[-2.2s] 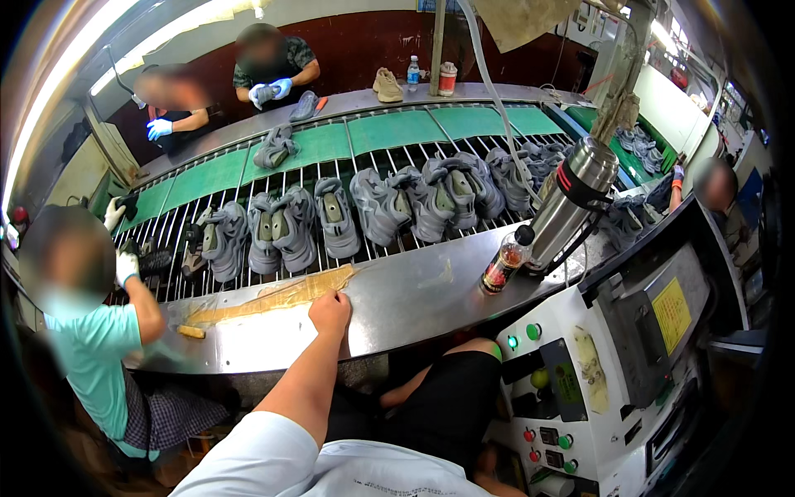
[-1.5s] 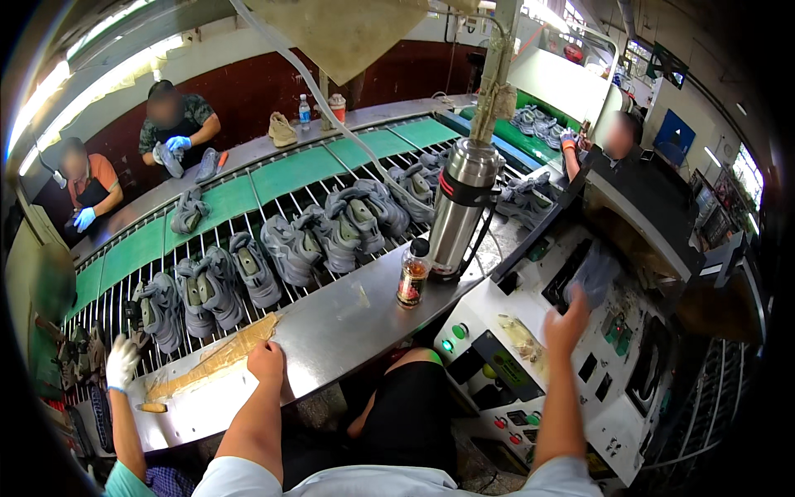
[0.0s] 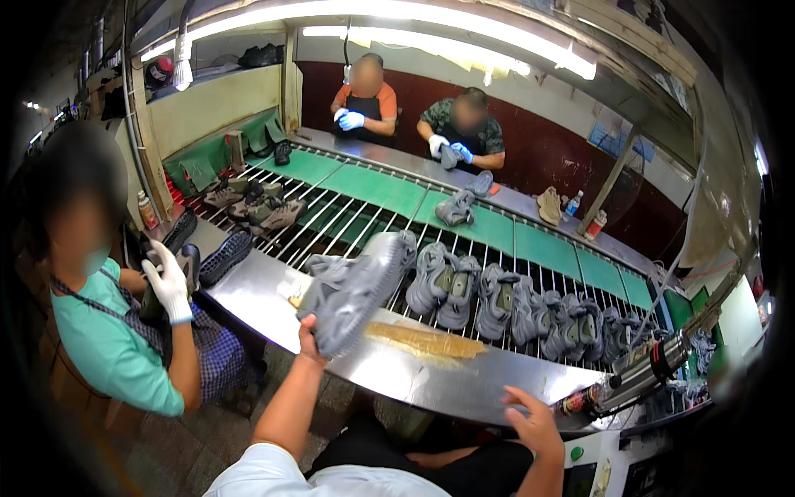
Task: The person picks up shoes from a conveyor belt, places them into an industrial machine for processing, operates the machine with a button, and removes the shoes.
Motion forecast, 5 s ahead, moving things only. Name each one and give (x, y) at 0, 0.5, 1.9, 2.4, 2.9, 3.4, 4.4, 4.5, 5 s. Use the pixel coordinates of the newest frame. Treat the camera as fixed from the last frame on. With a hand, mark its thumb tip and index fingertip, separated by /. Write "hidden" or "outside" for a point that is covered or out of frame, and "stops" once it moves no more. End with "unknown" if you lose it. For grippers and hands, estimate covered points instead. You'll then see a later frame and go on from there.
grey sneaker: (354, 292) (357, 253) (351, 249) stops
grey sneaker: (456, 209) (456, 209) (418, 213) (442, 212) (506, 369) hidden hidden hidden hidden
left hand: (311, 316)/(336, 303) (352, 268)/(343, 245) (424, 242)/(430, 226) (447, 217)/(449, 205) (458, 373)/(481, 368) outside outside outside outside
right hand: (506, 413)/(510, 393) (589, 472)/(593, 471) (480, 396)/(483, 403) (473, 402)/(477, 403) (507, 396)/(508, 377) unknown

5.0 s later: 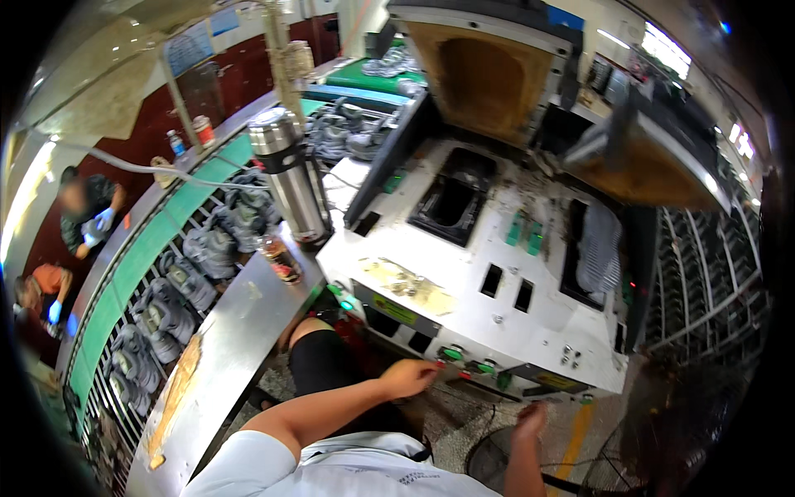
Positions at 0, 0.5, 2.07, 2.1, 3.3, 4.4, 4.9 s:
left hand: (434, 376)/(435, 372) (196, 377)/(199, 384) (249, 442)/(256, 428) (247, 445)/(253, 433) (280, 424)/(285, 416) (290, 412)/(265, 397) (294, 396)/(278, 400)
right hand: (544, 402)/(534, 410) (302, 349)/(305, 346) (328, 347)/(321, 339) stops

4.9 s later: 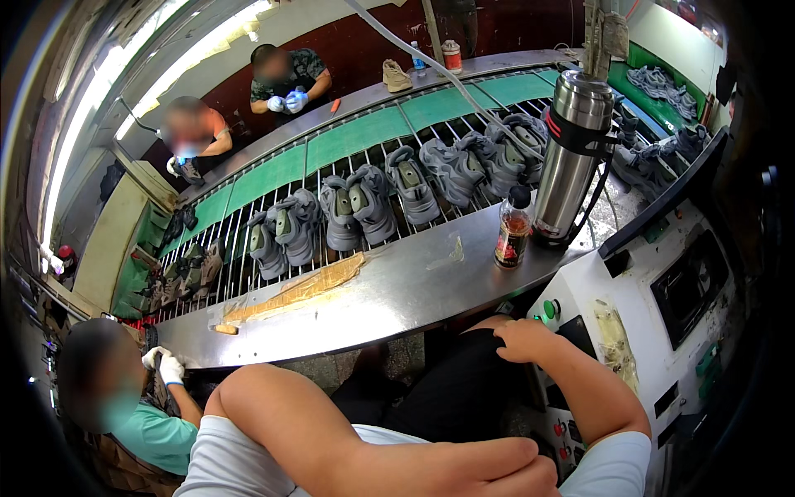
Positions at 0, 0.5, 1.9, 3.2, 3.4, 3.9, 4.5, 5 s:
left hand: outside (470, 348)/(477, 352) (375, 312)/(377, 310) (234, 270)/(224, 260) (238, 264)/(227, 253) (275, 299)/(262, 289) (278, 306)/(272, 300) (217, 255)/(220, 256)

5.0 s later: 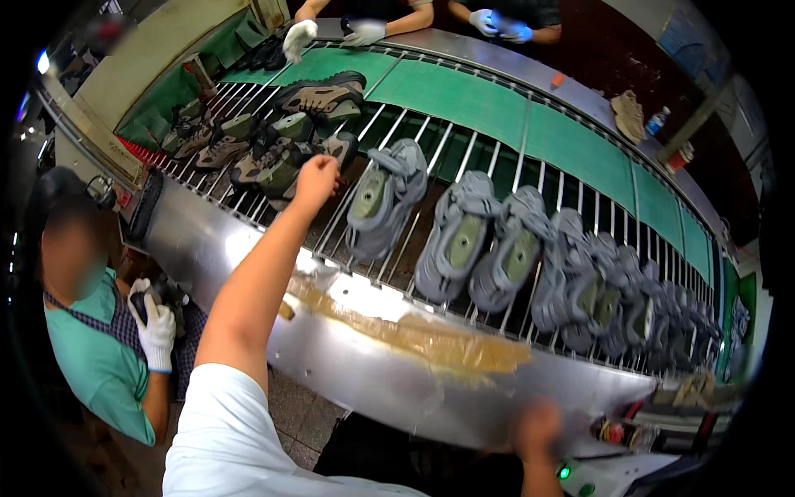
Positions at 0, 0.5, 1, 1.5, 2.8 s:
brown and black hiking shoe: (320, 97) (331, 96) (322, 98) (336, 92) hidden
left hand: (335, 160)/(336, 162) (342, 120)/(333, 125) (325, 116)/(305, 130) (297, 73)/(303, 83) unknown
right hand: (537, 407)/(540, 400) (537, 416)/(540, 414) (535, 418)/(535, 421) (532, 416)/(533, 420) outside

